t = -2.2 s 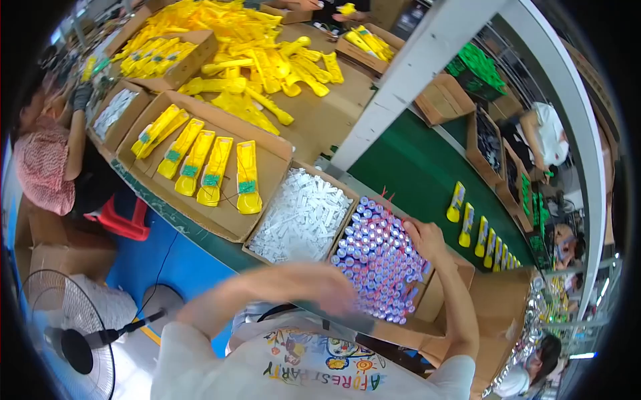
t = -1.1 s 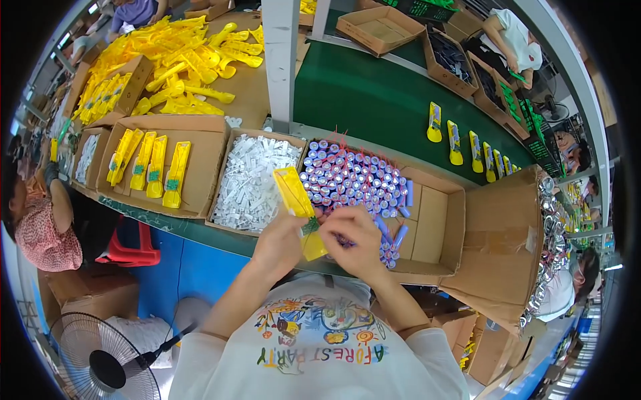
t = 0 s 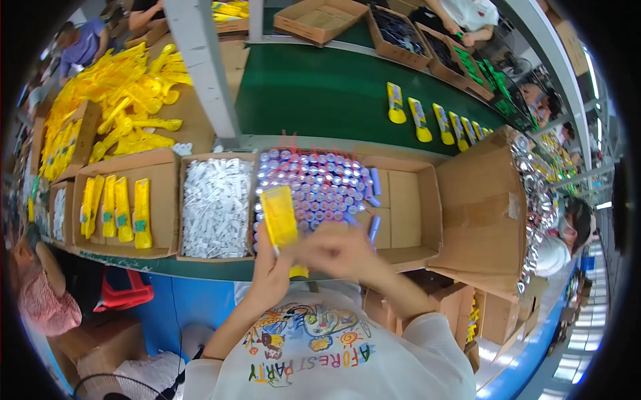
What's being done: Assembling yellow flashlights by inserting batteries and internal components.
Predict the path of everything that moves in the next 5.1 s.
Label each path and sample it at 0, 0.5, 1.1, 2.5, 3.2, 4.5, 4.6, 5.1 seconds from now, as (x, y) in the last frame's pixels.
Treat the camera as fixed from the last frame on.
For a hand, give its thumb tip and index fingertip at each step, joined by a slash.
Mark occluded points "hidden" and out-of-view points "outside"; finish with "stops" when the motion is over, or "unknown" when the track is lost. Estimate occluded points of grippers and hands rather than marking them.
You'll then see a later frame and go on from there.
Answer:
yellow flashlight housing: (284, 229) (295, 244) (294, 252) (225, 260) (258, 241) (375, 112) stops
yellow flashlight housing: (142, 213) (142, 213) (142, 213) (142, 213) (142, 213) hidden hidden (218, 225)
purple battery: hidden (368, 178) (389, 177) (227, 245) (266, 233) (376, 105) stops
left hand: (288, 245)/(281, 217) (300, 259)/(298, 230) (300, 262)/(297, 228) (245, 263)/(235, 234) (274, 253)/(259, 220) (154, 199)/(145, 182) (146, 206)/(135, 182) (203, 228)/(221, 206)
right hand: (307, 253)/(308, 248) (368, 182)/(373, 184) (392, 187)/(395, 173) (249, 207)/(243, 204) (258, 206)/(252, 196) (357, 227)/(349, 219) (355, 229)/(347, 219) (298, 216)/(291, 205)

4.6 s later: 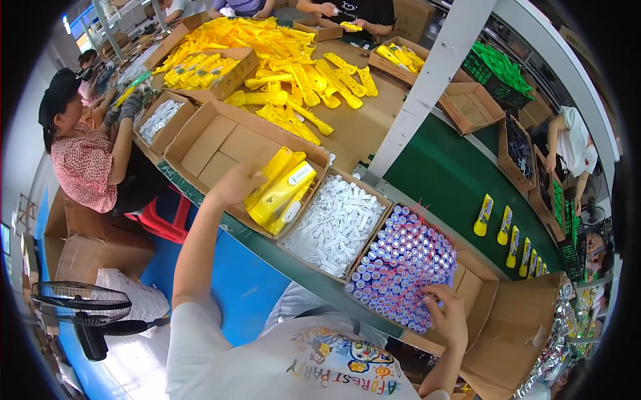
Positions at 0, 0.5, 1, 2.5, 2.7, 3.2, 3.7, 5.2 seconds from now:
yellow flashlight housing: hidden (340, 241) (371, 265) (374, 276) (328, 258) (321, 257) (319, 251) (486, 220)
purple battery: hidden hidden hidden (374, 279) (325, 244) (318, 245) (316, 240) (490, 215)
small white plastic clip: hidden hidden hidden hidden hidden (362, 225) (355, 238) hidden
left hand: (262, 176)/(261, 149) (336, 237)/(356, 228) (370, 288)/(377, 254) (374, 302)/(382, 270) (351, 278)/(350, 253) (328, 261)/(331, 244) (332, 253)/(324, 222) (261, 176)/(254, 158)
right hand: (427, 300)/(426, 290) (401, 269)/(404, 258) (378, 283)/(384, 279) (377, 292)/(387, 292) (350, 254)/(362, 248) (362, 230)/(362, 226) (362, 245)/(362, 238) (441, 203)/(438, 196)

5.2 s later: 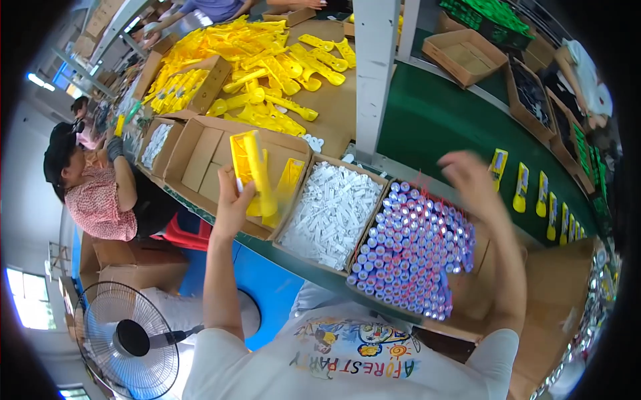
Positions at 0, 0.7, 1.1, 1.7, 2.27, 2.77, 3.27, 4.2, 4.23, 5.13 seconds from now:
yellow flashlight housing: (250, 172) (313, 203) (362, 243) (377, 244) (397, 271) (304, 232) (331, 257) (499, 142) (499, 142) (497, 166)
yellow flashlight housing: hidden (274, 171) (274, 171) (274, 171) (274, 171) (274, 171) (274, 171) (274, 171) (272, 171) (312, 203)
purple battery: hidden hidden hidden hidden (404, 285) (299, 222) (330, 246) (506, 132) (505, 134) (500, 156)
left hand: (249, 179)/(239, 162) (310, 215)/(326, 184) (362, 260)/(365, 226) (369, 249)/(375, 226) (388, 287)/(399, 258) (312, 236)/(310, 222) (342, 259)/(344, 245) (263, 187)/(258, 161) (263, 187)/(258, 163) (304, 215)/(316, 195)
right hand: (450, 172)/(446, 163) (386, 251)/(384, 239) (375, 253)/(377, 242) (374, 274)/(379, 274) (410, 275)/(412, 277) (356, 212)/(364, 209) (363, 217)/(360, 206) (512, 121)/(509, 124) (510, 125)/(509, 129) (497, 150)/(496, 146)

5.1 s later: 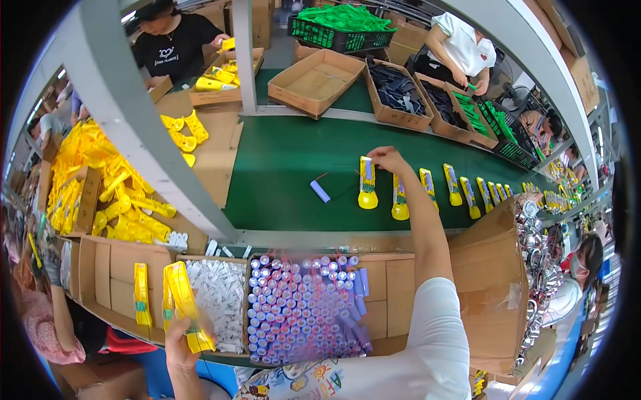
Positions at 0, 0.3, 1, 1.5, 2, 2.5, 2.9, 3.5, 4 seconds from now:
yellow flashlight housing: (368, 182) (370, 182) (371, 201) stops
yellow flashlight housing: (187, 306) (200, 299) (217, 303) (245, 311) (245, 311) (262, 310) (279, 315) (271, 310) (270, 310)
purple battery: (369, 170) (371, 172) (374, 187) stops
left hand: (185, 318)/(193, 293) (195, 308)/(201, 285) (208, 315)/(212, 289) (260, 322)/(251, 291) (260, 319)/(253, 298) (252, 314)/(267, 301) (277, 322)/(285, 311) (264, 312)/(277, 308) (282, 320)/(276, 310)
right hand: (371, 160)/(368, 156) (370, 165)/(369, 160) (371, 149)/(371, 142) (281, 319)/(274, 320) (293, 249)/(297, 241) (272, 320)/(276, 315) (286, 290)/(288, 289) (290, 289)/(295, 290) (313, 255)/(318, 249)

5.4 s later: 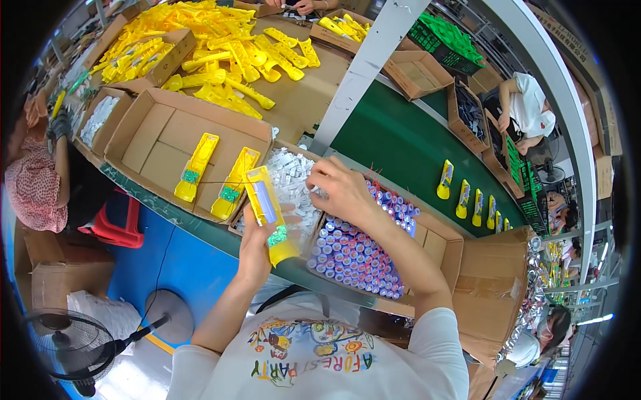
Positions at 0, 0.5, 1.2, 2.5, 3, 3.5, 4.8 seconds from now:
yellow flashlight housing: (269, 214) (284, 208) (289, 213) (446, 177) stops
yellow flashlight housing: (235, 183) (235, 183) (235, 183) (299, 194) (328, 227) (345, 254) (294, 243)
purple battery: (264, 202) (278, 193) (287, 200) (450, 172) stops
purple battery: hidden hidden hidden hidden hidden (399, 231) (297, 231)
small white plastic clip: (314, 190) (307, 213) hidden hidden hidden hidden hidden
left hand: (272, 217)/(269, 196) (301, 212)/(286, 194) (303, 221)/(289, 198) (315, 207)/(299, 171) (329, 241)/(327, 218) (347, 271)/(353, 244) (292, 241)/(300, 225)
right hand: (316, 193)/(317, 187) (313, 227)/(310, 214) (322, 215)/(320, 204) (343, 221)/(335, 205) (347, 251)/(351, 247) (405, 242)/(407, 235) (307, 208)/(306, 200)

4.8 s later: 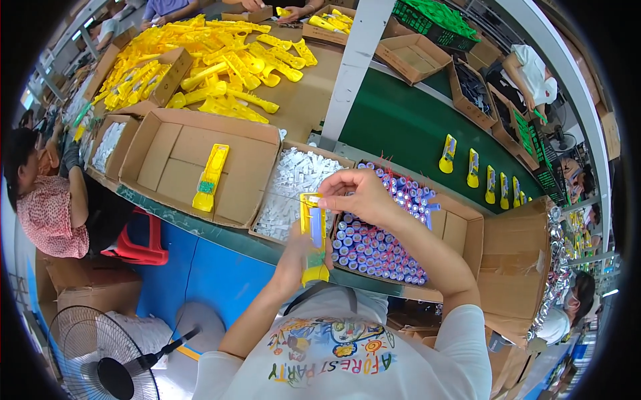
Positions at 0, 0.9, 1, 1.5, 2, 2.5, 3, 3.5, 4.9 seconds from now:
yellow flashlight housing: (314, 238) (440, 147) (440, 147) (440, 147) (440, 147) (440, 147) (440, 147) (440, 147) hidden
yellow flashlight housing: (210, 178) (227, 163) (295, 187) (334, 218) (360, 241) (361, 240) (354, 256) (288, 235) (430, 150)
purple battery: (317, 227) (430, 147) (441, 139) (441, 139) (441, 139) (441, 139) (441, 139) (441, 139) hidden
purple battery: hidden hidden hidden hidden hidden (379, 230) (361, 253) (282, 218) hidden
left hand: (310, 236)/(317, 219) (235, 184)/(234, 167) (299, 201)/(300, 180) (339, 234)/(337, 204) (372, 254)/(377, 228) (375, 259)/(375, 226) (360, 277)/(355, 253) (289, 232)/(293, 218) (211, 237)/(191, 222)
right hand: (321, 202)/(320, 194) (413, 124)/(413, 110) (376, 165)/(373, 146) (353, 243)/(362, 242) (432, 209)/(431, 200) (394, 252)/(391, 238) (369, 219)/(364, 227) (321, 180)/(318, 176) (404, 111)/(399, 100)

